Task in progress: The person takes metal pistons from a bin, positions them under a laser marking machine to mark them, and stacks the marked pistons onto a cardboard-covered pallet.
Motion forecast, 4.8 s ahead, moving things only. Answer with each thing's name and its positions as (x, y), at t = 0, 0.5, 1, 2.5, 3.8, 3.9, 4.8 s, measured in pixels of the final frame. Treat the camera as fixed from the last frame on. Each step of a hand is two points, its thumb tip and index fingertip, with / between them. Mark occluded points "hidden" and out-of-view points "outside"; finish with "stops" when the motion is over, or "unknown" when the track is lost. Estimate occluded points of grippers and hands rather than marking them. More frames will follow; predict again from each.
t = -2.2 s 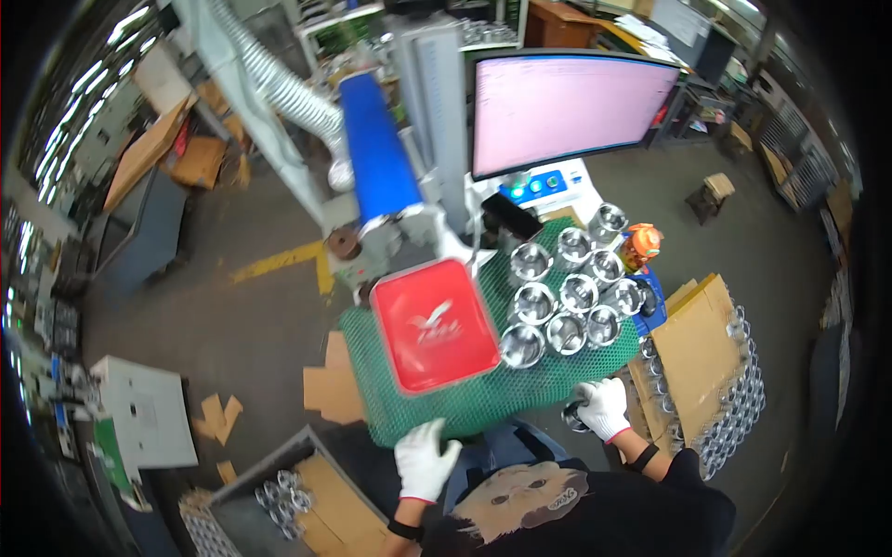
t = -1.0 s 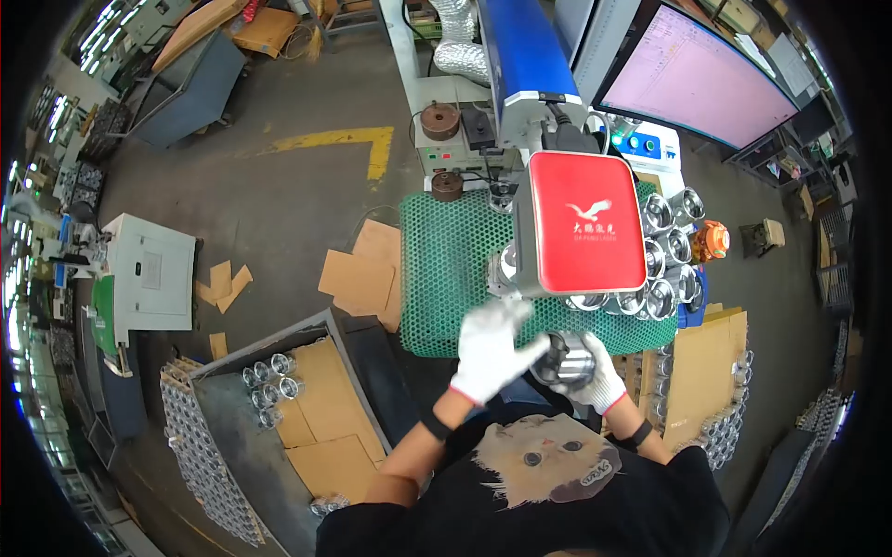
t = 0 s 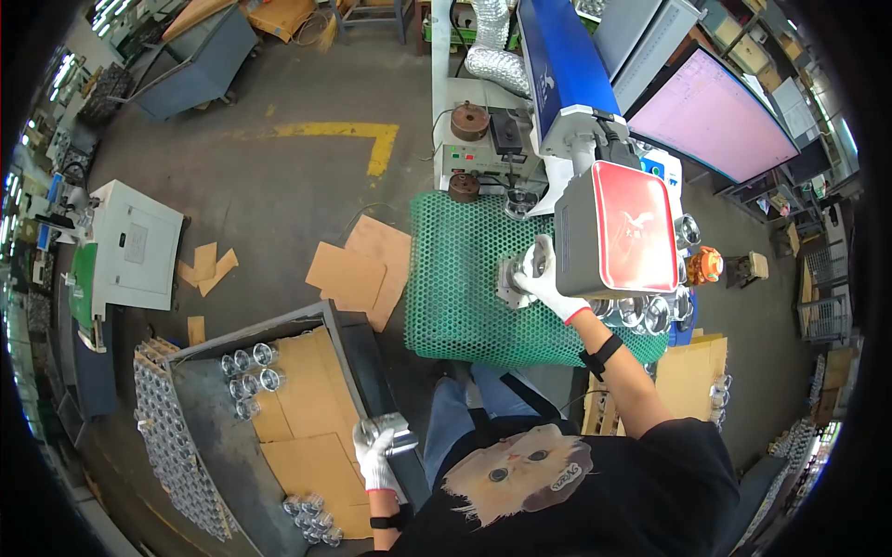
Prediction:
shiny metal piston: (387, 436) (398, 418) (381, 416) (465, 222) stops
shiny metal piston: (535, 265) (531, 263) (538, 266) (538, 266) (538, 266) (538, 266) (511, 265)
shiny metal piston: (599, 306) (599, 306) (599, 306) (599, 306) (395, 428) (408, 403) (557, 324)
left hand: (390, 433)/(364, 419) (411, 427)/(373, 402) (408, 434)/(329, 387) (416, 416)/(370, 386) (370, 433)/(377, 401) (350, 433)/(371, 394) (523, 267)/(492, 235)
right hand: (517, 278)/(528, 248) (508, 274)/(518, 240) (515, 362)/(525, 337) (462, 240)/(463, 230) (412, 441)/(395, 418) (431, 402)/(421, 392) (563, 308)/(574, 293)

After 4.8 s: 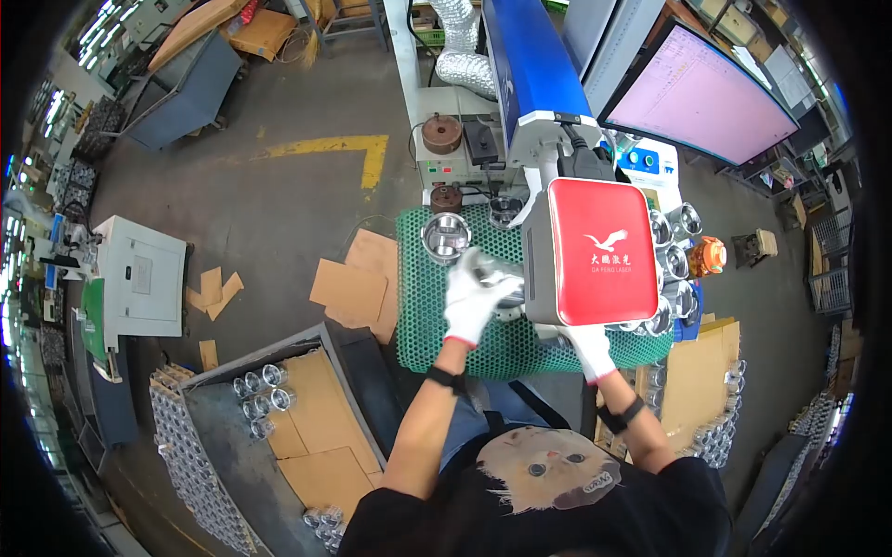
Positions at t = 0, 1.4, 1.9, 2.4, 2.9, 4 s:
shiny metal piston: (495, 280) (448, 430) (453, 329) (439, 287) stops
shiny metal piston: (552, 333) (518, 291) stops
shiny metal piston: (622, 309) (622, 309) (622, 309) (622, 309) (622, 310) (533, 385)
left hand: (507, 281)/(473, 251) (418, 416)/(436, 404) (371, 432)/(384, 416) (401, 408)/(412, 399) (444, 373)/(454, 361) (521, 372)/(527, 370)
right hand: (555, 318)/(567, 301) (477, 427)/(468, 410) (463, 332)/(464, 333) (464, 377)/(470, 361) (616, 337)/(623, 328) (537, 385)/(526, 341)

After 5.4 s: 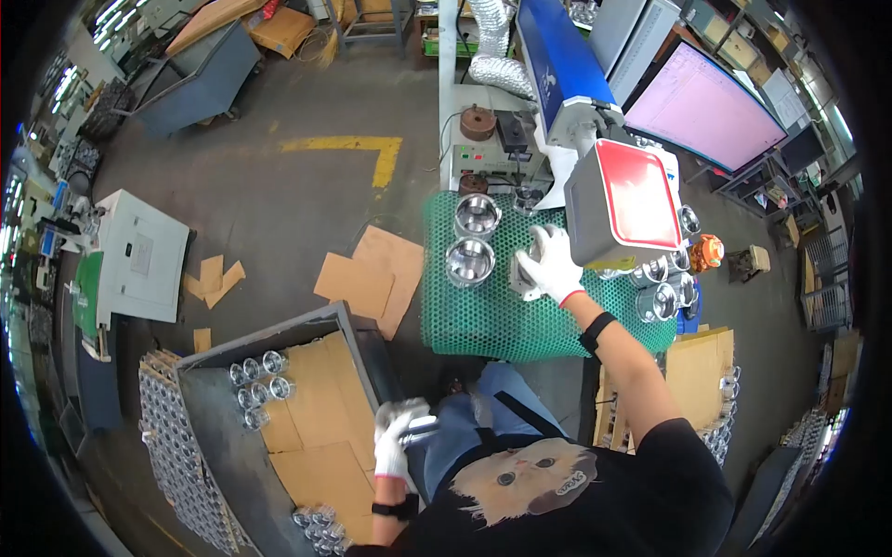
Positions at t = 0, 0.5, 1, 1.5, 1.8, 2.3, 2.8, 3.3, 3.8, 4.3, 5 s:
shiny metal piston: (407, 421) (468, 399) (482, 342) (470, 309) stops
shiny metal piston: (544, 255) (549, 263) (549, 263) (549, 263) (549, 263) (549, 263) (549, 263) (524, 274) (493, 287) (390, 439) (470, 399)
shiny metal piston: (649, 270) (649, 270) (649, 270) (649, 270) (615, 304) (546, 362) (477, 356) (617, 354) (583, 303) (543, 250) (546, 263)
left hand: (407, 415)/(396, 402) (458, 389)/(471, 375) (440, 388)/(448, 378) (439, 381)/(447, 379) (480, 349)/(484, 347) (439, 386)/(446, 382) (450, 366)/(458, 337) (571, 261)/(558, 244) (505, 293)/(459, 257) (384, 433)/(373, 419) (453, 387)/(465, 372)
right hand: (520, 255)/(535, 227) (536, 362)/(537, 340) (496, 339)/(490, 330) (516, 365)/(515, 355) (613, 264)/(616, 255) (542, 376)/(545, 371) (515, 341)/(494, 352) (633, 339)/(613, 339) (541, 272)/(544, 250) (520, 254)/(531, 227) (515, 384)/(505, 370)

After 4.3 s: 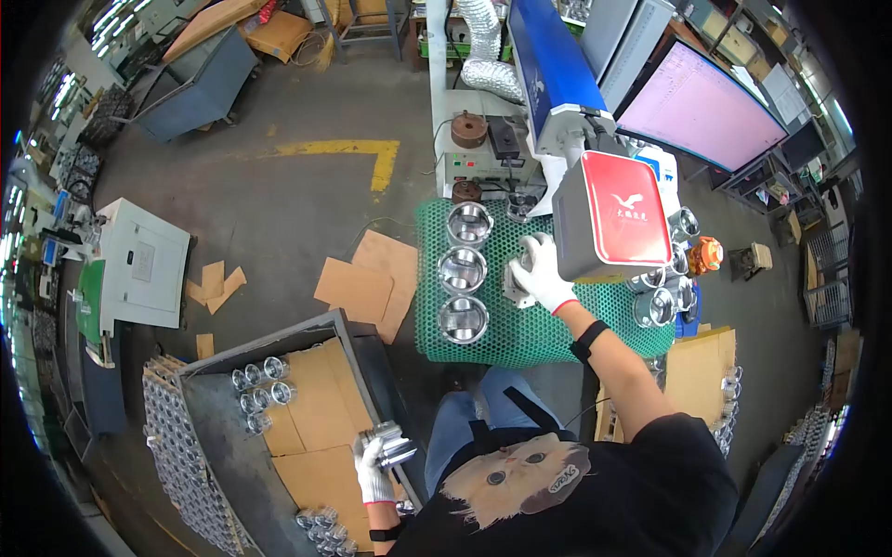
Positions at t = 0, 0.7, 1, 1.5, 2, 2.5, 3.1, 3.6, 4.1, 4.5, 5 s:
shiny metal piston: (386, 446) (462, 407) (501, 395) (512, 325) stops
shiny metal piston: (535, 259) (538, 272) (538, 272) (538, 272) (538, 272) (538, 272) (538, 272) (529, 249) (398, 396) (401, 421) (477, 408)
shiny metal piston: (654, 308) (654, 308) (654, 308) (654, 308) (653, 311) (465, 409) (580, 363) (599, 326) (533, 263) (535, 258) (538, 269)
left hand: (379, 440)/(370, 426) (445, 397)/(457, 381) (464, 392)/(470, 381) (457, 382)/(464, 375) (471, 365)/(479, 363) (438, 374)/(470, 370) (574, 352)/(571, 351) (542, 259)/(523, 229) (394, 397)/(364, 374) (414, 423)/(375, 400) (497, 427)/(432, 378)
right hand: (512, 263)/(523, 235) (506, 394)/(497, 379) (515, 400)/(508, 400) (524, 327)/(525, 325) (642, 325)/(649, 318) (492, 429)/(478, 412) (600, 336)/(578, 339) (612, 290)/(606, 286) (516, 269)/(528, 252) (513, 262)/(529, 239) (517, 369)/(502, 378)

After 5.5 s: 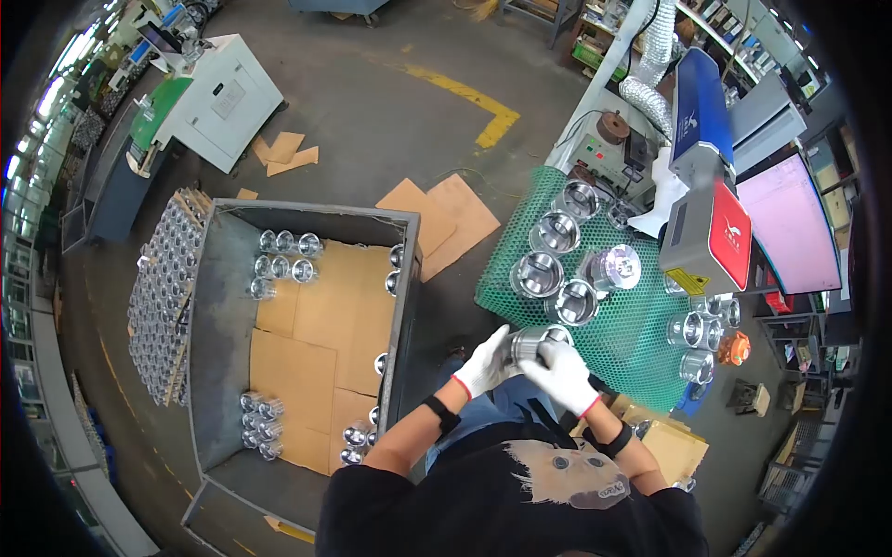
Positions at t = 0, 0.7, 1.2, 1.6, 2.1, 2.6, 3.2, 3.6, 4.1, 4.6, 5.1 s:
shiny metal piston: (576, 202) (576, 202) (576, 202) (553, 283) (511, 391) (601, 461) (611, 467) (622, 492) (612, 504) (619, 509) (625, 505)
shiny metal piston: (555, 234) (555, 234) (555, 234) (552, 244) (499, 426) (578, 486) (592, 485) (604, 510) (596, 520) stops
shiny metal piston: (537, 274) (537, 273) (537, 333) (579, 462) outside (585, 535) (628, 506) (629, 508) (633, 511) (633, 504) (639, 498)
shiny metal piston: (573, 302) (577, 305) (578, 360) (580, 497) outside (574, 553) (620, 522) stops
shiny metal piston: (539, 347) (517, 324) (528, 381) (540, 488) (460, 554) (557, 542) (607, 515) stops
left hand: (510, 327)/(531, 333) (512, 295)/(531, 305) (563, 225)/(577, 198) (572, 229)/(570, 217) (519, 417)/(522, 397) (590, 488)/(599, 470) (606, 483)/(610, 474) (618, 505)/(622, 499) (606, 518)/(615, 509) (635, 488)/(644, 479) (628, 479)/(649, 465)
right hand: (522, 365)/(540, 363) (534, 311)/(539, 277) (548, 362)/(545, 345) (561, 482)/(573, 472) outside (574, 546)/(580, 540) (618, 518)/(625, 511) (622, 520)/(627, 514) (623, 521)/(628, 517) (625, 508)/(634, 502) (631, 504)/(639, 497)

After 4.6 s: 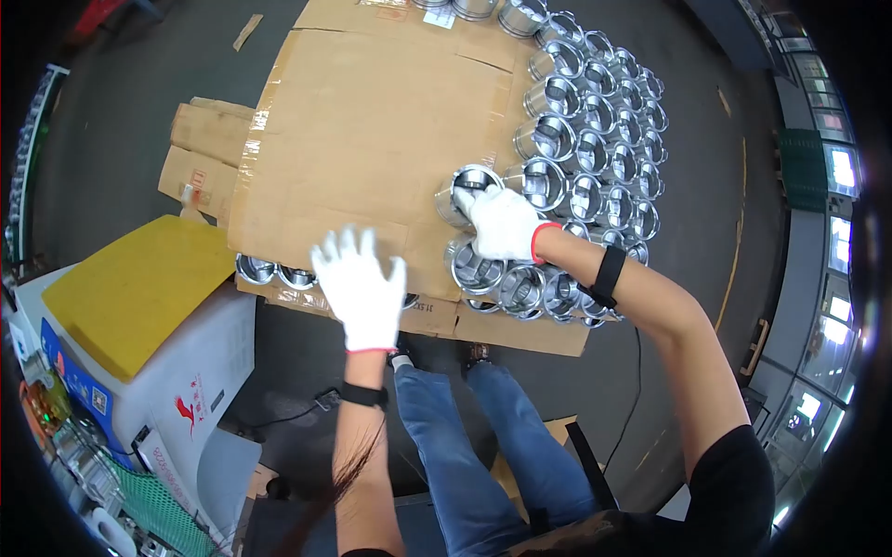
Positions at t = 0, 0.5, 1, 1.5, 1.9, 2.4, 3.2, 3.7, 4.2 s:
shiny metal piston: (475, 265) (463, 245) (490, 86) (507, 77) (514, 75) (514, 75) hidden hidden hidden
shiny metal piston: (470, 194) (448, 184) (507, 45) (513, 38) (519, 38) (519, 38) hidden hidden hidden
left hand: (394, 259)/(365, 231) (393, 235)/(353, 173) (391, 230)/(351, 176) unknown
right hand: (478, 238)/(464, 194) (461, 223)/(441, 194) (498, 67)/(500, 50) (518, 62)/(518, 36) (571, 442)/(567, 417) (638, 413)/(639, 402) outside/(437, 545) outside (462, 548)/(454, 544)

